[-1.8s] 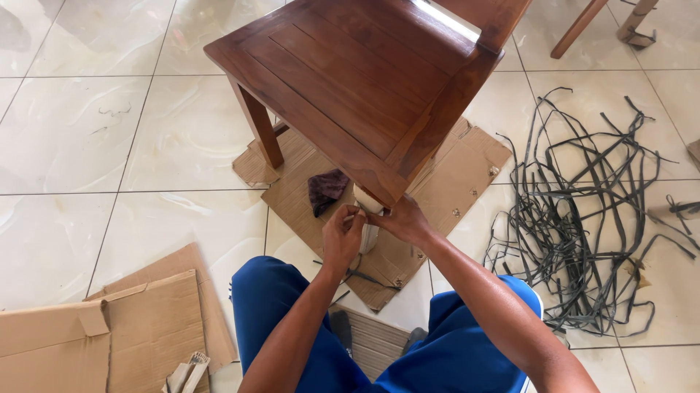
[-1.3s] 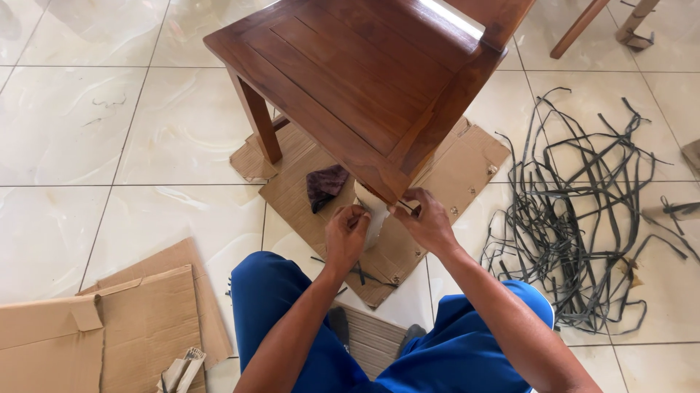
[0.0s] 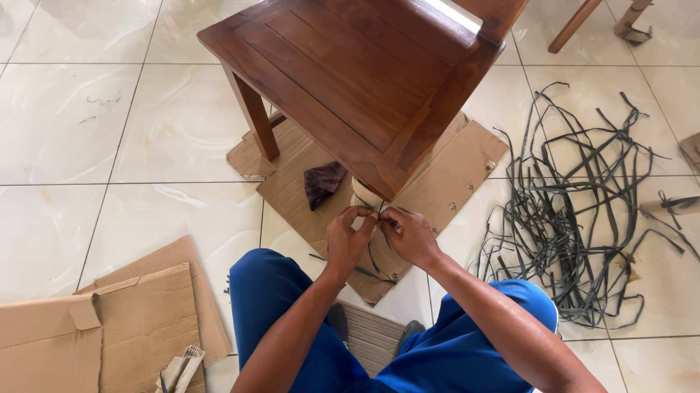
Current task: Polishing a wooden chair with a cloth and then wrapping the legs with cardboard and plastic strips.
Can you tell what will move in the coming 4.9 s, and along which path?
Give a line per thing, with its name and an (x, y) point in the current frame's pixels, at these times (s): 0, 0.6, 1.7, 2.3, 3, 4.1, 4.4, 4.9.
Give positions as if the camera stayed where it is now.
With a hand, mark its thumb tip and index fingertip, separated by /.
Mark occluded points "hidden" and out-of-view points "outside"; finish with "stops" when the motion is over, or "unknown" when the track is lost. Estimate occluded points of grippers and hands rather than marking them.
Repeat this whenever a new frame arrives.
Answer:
left hand: (373, 214)/(369, 215) (371, 210)/(366, 216) (379, 219)/(376, 227) (378, 233)/(379, 226) (370, 227)/(370, 223) (364, 209)/(366, 216) stops
right hand: (380, 222)/(380, 218) (385, 232)/(385, 229) (388, 243)/(385, 237) (376, 218)/(377, 216) (381, 220)/(375, 211) (376, 223)/(377, 218) (376, 220)/(377, 216) (377, 219)/(373, 211)

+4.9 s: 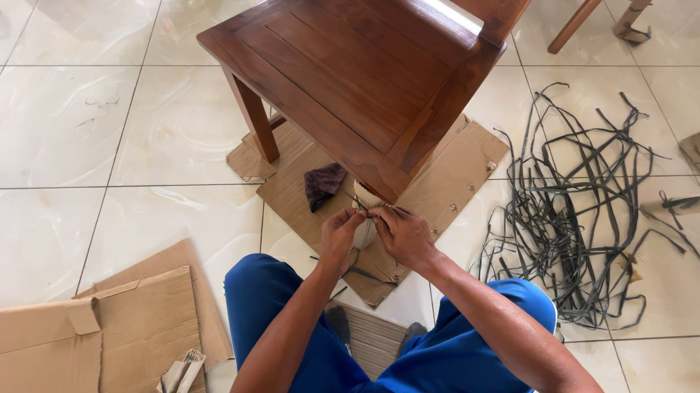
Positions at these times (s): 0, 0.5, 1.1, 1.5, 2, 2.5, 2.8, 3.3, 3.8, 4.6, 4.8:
left hand: (362, 213)/(365, 216) (360, 223)/(363, 213) (361, 226)/(358, 223) (354, 214)/(350, 213) (354, 208)/(350, 208) (351, 225)/(347, 225) (365, 233)/(361, 232) (380, 225)/(376, 225) (377, 230)/(376, 225) (374, 235)/(376, 230) (371, 232)/(374, 226)
right hand: (376, 220)/(372, 212) (377, 226)/(373, 218) (380, 228)/(380, 217) (390, 221)/(384, 211) (392, 222)/(385, 214) (392, 219)/(384, 212) (393, 221)/(385, 213) (382, 234)/(385, 233) (392, 219)/(387, 212) (378, 223)/(373, 215) (380, 224)/(372, 215)

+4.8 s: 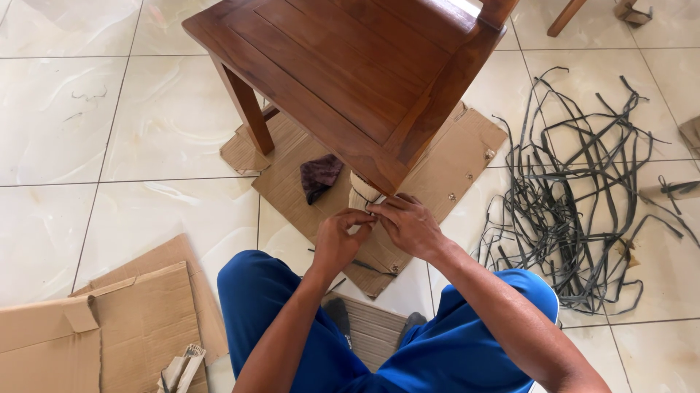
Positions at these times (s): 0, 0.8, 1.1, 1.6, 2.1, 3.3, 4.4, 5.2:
left hand: (369, 226)/(372, 220) (363, 203)/(369, 207) (361, 203)/(367, 206) (361, 202)/(367, 208) (361, 202)/(367, 208) (369, 215)/(367, 206) (369, 214)/(365, 214) (369, 212)/(364, 213)
right hand: (379, 217)/(370, 208) (374, 218)/(372, 210) (375, 212)/(378, 204) (375, 214)/(374, 207) (375, 216)/(375, 210) (377, 217)/(374, 208) (384, 202)/(388, 196) (398, 191)/(402, 186)

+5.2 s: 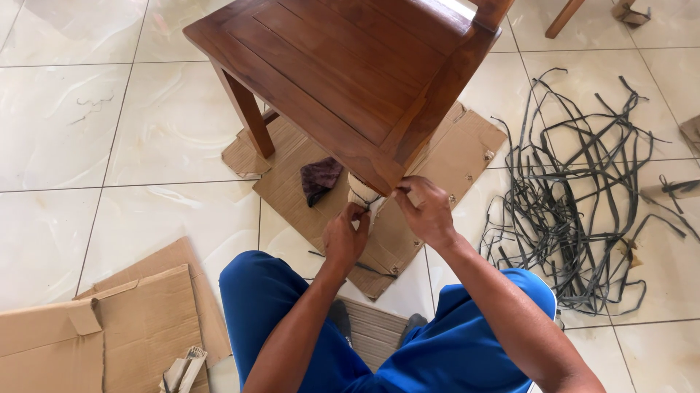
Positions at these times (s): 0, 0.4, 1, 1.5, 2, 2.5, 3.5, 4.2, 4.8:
black plastic strip: hidden hidden hidden hidden hidden hidden hidden (507, 255) (512, 225)
thin frayed black plastic strip: hidden hidden hidden hidden (487, 270) (489, 272) (471, 253) (461, 235) (461, 235)
left hand: (368, 213)/(362, 214) (369, 215)/(362, 216) (399, 234)/(390, 234) (445, 250)/(438, 250) (441, 258)/(433, 257) (430, 258)/(424, 255) (440, 261)/(434, 261) (440, 264)/(434, 263) (426, 256)/(421, 255)
right hand: (395, 192)/(399, 187) (413, 175)/(410, 171) (455, 179)/(453, 176) (501, 214)/(500, 215) (492, 281)/(496, 270) (485, 280)/(487, 272) (471, 259)/(479, 247) (489, 257)/(495, 261) (508, 222)/(506, 224)

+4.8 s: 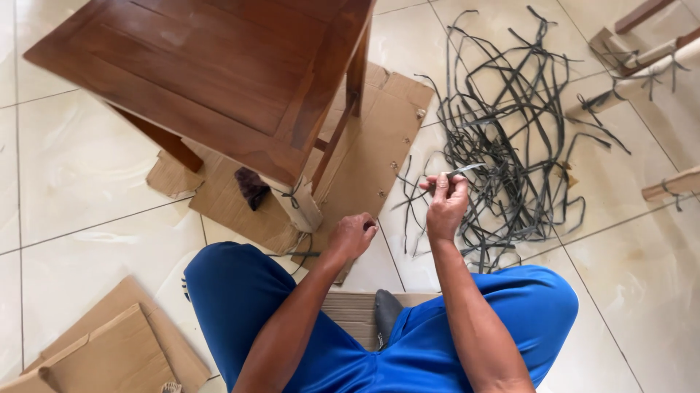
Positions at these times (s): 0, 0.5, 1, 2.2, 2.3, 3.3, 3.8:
black plastic strip: (446, 177) (339, 181) (329, 193) (320, 191) (317, 192) (316, 195) (305, 197)
left hand: (376, 227)/(372, 227) (318, 223)/(313, 222) (276, 195)/(272, 178) (280, 173)/(280, 156) (272, 184)/(272, 170) (284, 210)/(278, 167) (291, 175)/(298, 167)
right hand: (442, 175)/(441, 177) (336, 177)/(333, 171) (316, 181)/(316, 181) (310, 201)/(306, 172) (302, 205)/(306, 168) (295, 204)/(306, 176) (300, 209)/(304, 185)

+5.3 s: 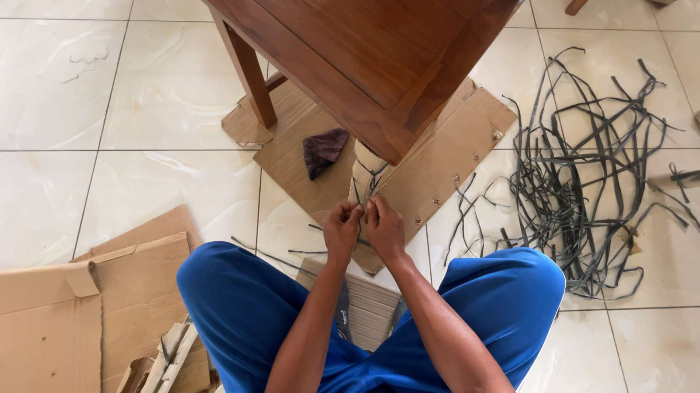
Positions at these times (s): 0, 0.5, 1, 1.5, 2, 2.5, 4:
left hand: (359, 207)/(358, 206) (363, 206)/(364, 208) (363, 211)/(364, 211) (360, 212)/(364, 210) (359, 211)/(357, 208) (362, 219)/(359, 218) (346, 194)/(359, 199)
right hand: (369, 203)/(370, 201) (365, 222)/(365, 222) (376, 208)/(374, 203) (364, 204)/(368, 203) (363, 208)/(364, 203) (362, 208)/(357, 197) (367, 201)/(369, 201)

